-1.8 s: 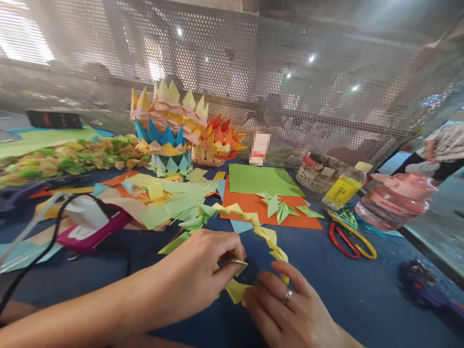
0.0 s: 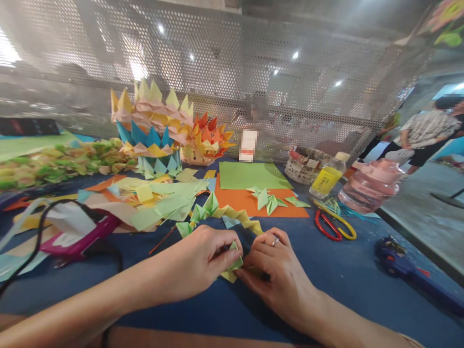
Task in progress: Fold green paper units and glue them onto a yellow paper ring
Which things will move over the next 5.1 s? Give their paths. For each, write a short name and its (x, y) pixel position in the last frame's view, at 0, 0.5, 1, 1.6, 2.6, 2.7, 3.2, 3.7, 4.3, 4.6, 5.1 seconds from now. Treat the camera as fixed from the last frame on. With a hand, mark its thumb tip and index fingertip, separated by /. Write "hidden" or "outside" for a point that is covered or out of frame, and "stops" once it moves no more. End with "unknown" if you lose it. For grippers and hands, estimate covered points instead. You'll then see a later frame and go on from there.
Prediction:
yellow paper ring: (223, 241) (223, 240) (222, 241) (228, 240) (229, 245) (229, 244) (228, 244) (228, 243) (230, 239) (243, 225) (235, 229)
folded green paper unit: (235, 257) (239, 259) (238, 261) (240, 252) (235, 272) (234, 274) (234, 271) (233, 271) (243, 254) (240, 243) (226, 241)
left hand: (238, 252)/(230, 268) (240, 255)/(235, 271) (242, 257)/(236, 273) (232, 260)/(231, 248) (229, 266)/(226, 282) (228, 267)/(225, 285) (229, 266)/(223, 284) (230, 268)/(222, 285) (234, 239)/(241, 226) (213, 204)/(227, 201) (233, 248)/(242, 220)
right hand: (237, 265)/(247, 275) (239, 266)/(253, 279) (239, 266)/(245, 276) (243, 259)/(251, 268) (237, 273)/(243, 282) (236, 275)/(240, 285) (238, 275)/(243, 283) (239, 275)/(240, 280) (242, 262)/(250, 275) (241, 249)/(249, 260) (244, 292)/(239, 241)

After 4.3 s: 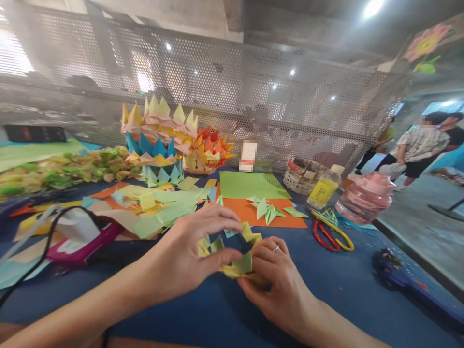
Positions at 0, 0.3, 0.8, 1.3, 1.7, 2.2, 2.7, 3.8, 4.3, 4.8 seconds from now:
yellow paper ring: (231, 247) (243, 234) (235, 238) (232, 232) (230, 241) (224, 250) (222, 252) (216, 261) stops
folded green paper unit: (243, 263) (240, 252) (227, 250) hidden hidden hidden hidden hidden hidden hidden
folded green paper unit: hidden hidden hidden hidden hidden (280, 212) (279, 214) (229, 239) (237, 211) (233, 214)
blue hot glue gun: (412, 282) (412, 282) (412, 282) (412, 282) (412, 282) (412, 282) (412, 282) hidden (411, 286) (402, 261)
left hand: (235, 247)/(242, 235) (217, 213)/(229, 211) (233, 256)/(243, 228) (207, 234)/(233, 230) (200, 245)/(208, 258) (202, 259)/(232, 263) (225, 250)/(238, 260) (229, 242)/(233, 248) (240, 214)/(233, 211) (241, 197)/(239, 201)
right hand: (242, 271)/(249, 284) (241, 258)/(249, 269) (243, 302)/(239, 249) (242, 270)/(245, 263) (254, 241)/(249, 237) (274, 214)/(279, 210) (274, 213)/(278, 207) (356, 268)/(351, 257) (414, 291)/(422, 294) (377, 266)/(365, 260)

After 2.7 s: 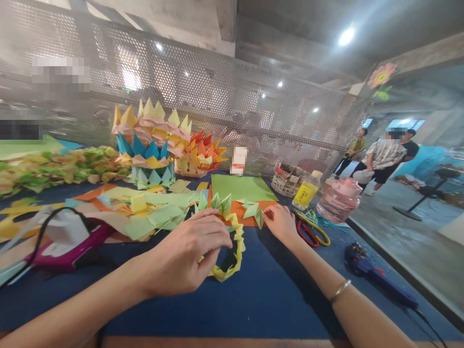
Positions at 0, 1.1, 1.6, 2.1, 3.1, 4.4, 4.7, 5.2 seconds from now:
yellow paper ring: (218, 246) (211, 254) stops
folded green paper unit: (267, 214) (224, 233) (232, 208) (227, 212) (224, 221) (234, 219) (225, 221) (225, 222)
blue hot glue gun: (374, 271) hidden (374, 273) (366, 252) (258, 281) (282, 289) (261, 290) (253, 283)
left hand: (220, 243)/(232, 252) (225, 235)/(228, 239) (235, 210)/(228, 209) (235, 196)/(232, 201) (227, 211)/(229, 217) (230, 213)/(230, 214) (231, 205)/(226, 213) (229, 210)/(226, 220)
right hand: (262, 213)/(266, 208) (328, 255)/(325, 247) (374, 275)/(380, 277) (344, 253)/(336, 250) (255, 275)/(254, 268) (266, 273)/(265, 265) (255, 283)/(253, 272) (253, 282)/(250, 278)

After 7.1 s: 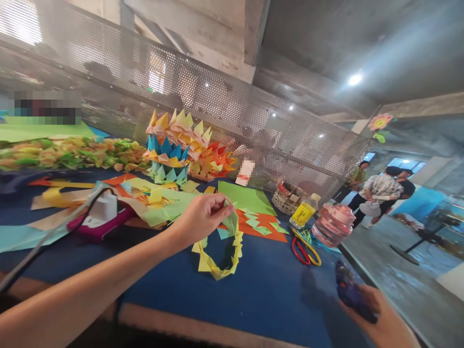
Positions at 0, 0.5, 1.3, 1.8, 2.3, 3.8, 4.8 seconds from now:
yellow paper ring: (218, 247) (218, 247) (221, 235) hidden hidden (221, 240) (218, 242)
folded green paper unit: (231, 221) (229, 232) (221, 250) (220, 251) (218, 258) (214, 265) (215, 262)
blue hot glue gun: (354, 293) (369, 309) (359, 297) stops
left hand: (234, 208)/(230, 216) (235, 222)/(229, 230) (226, 242)/(222, 250) (222, 249)/(218, 260) (221, 250)/(213, 262) (217, 267)/(233, 261) (209, 261)/(240, 256)
right hand: (346, 300)/(352, 287) (352, 300)/(358, 293) (230, 269)/(218, 275) unknown

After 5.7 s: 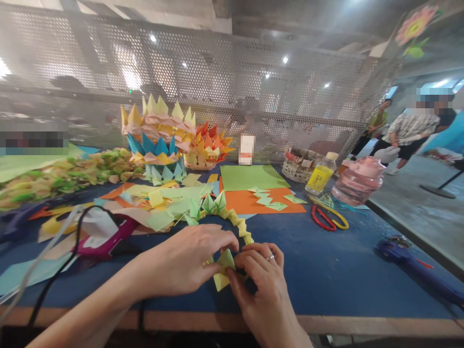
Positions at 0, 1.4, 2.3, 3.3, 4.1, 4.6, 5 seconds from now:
yellow paper ring: (220, 239) (220, 241) (227, 228) (230, 229) stops
left hand: (225, 262)/(233, 258) (213, 260)/(235, 259) (200, 241)/(212, 247) (220, 247)/(216, 254) (243, 253)/(236, 250) (243, 251)/(235, 257) (242, 245)/(237, 251)
right hand: (233, 263)/(232, 272) (231, 287)/(235, 259) (244, 257)/(241, 239) (238, 256)/(242, 256) (296, 204)/(294, 195) (291, 203)/(288, 195) (289, 198)/(290, 190)

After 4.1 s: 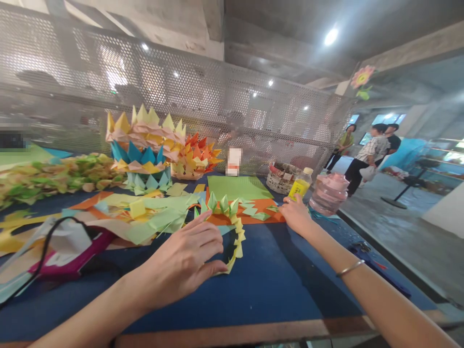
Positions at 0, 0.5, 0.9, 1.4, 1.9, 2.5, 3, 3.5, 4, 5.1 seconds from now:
folded green paper unit: (279, 208) (276, 205) (278, 202) (237, 254) (258, 248) (272, 263) (251, 229) (235, 219) (224, 218) (223, 218)
blue hot glue gun: (374, 265) (374, 265) (374, 265) (374, 265) (374, 265) (374, 265) (372, 265) (341, 246) (257, 259) (254, 262)
left hand: (227, 261)/(220, 259) (228, 259)/(219, 265) (226, 253)/(222, 259) (233, 254)/(238, 237) (261, 244)/(256, 262) (276, 261)/(265, 266) (252, 222)/(247, 226) (239, 216)/(236, 217) (230, 218)/(225, 222) (228, 217)/(225, 220)
right hand: (277, 214)/(276, 205) (273, 212)/(271, 205) (271, 208)/(272, 200) (254, 253)/(246, 258) (261, 258)/(261, 259) (268, 264)/(265, 274) (377, 271)/(374, 264) (338, 251)/(337, 245) (258, 274)/(252, 265) (254, 276)/(252, 273)

